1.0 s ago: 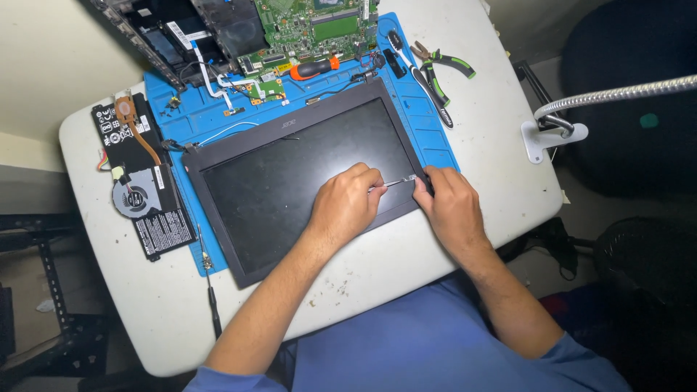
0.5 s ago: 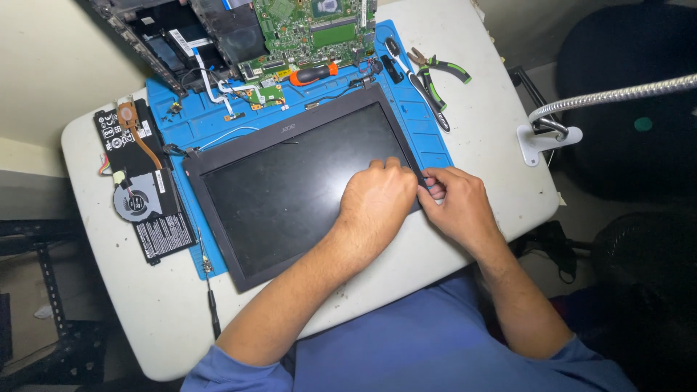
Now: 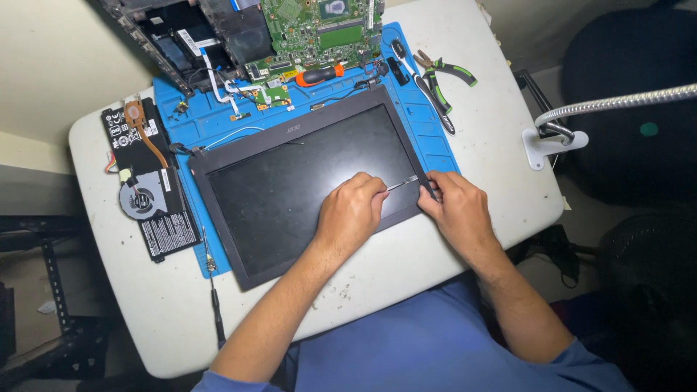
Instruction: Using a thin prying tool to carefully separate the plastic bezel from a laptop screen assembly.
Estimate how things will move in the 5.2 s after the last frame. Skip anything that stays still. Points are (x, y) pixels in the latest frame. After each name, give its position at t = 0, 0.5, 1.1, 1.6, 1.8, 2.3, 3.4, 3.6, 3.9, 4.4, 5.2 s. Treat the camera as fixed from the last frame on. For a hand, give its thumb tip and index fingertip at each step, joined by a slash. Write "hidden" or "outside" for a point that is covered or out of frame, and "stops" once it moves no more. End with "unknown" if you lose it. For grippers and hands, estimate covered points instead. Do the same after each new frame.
thin metal prying tool: (394, 185) (394, 191) (399, 190) (403, 189) (395, 182) (395, 185) (390, 183) (390, 182) (391, 192) (404, 202) (393, 199)
left hand: (381, 195)/(382, 194) (381, 196)/(381, 196) (397, 189)/(398, 194) (385, 191)/(387, 194) (383, 192)/(382, 191) (383, 193)/(382, 195) (390, 177)/(394, 182) (372, 186)/(374, 190) (378, 194)/(379, 195) (390, 201)/(389, 205) (373, 205)/(369, 209)

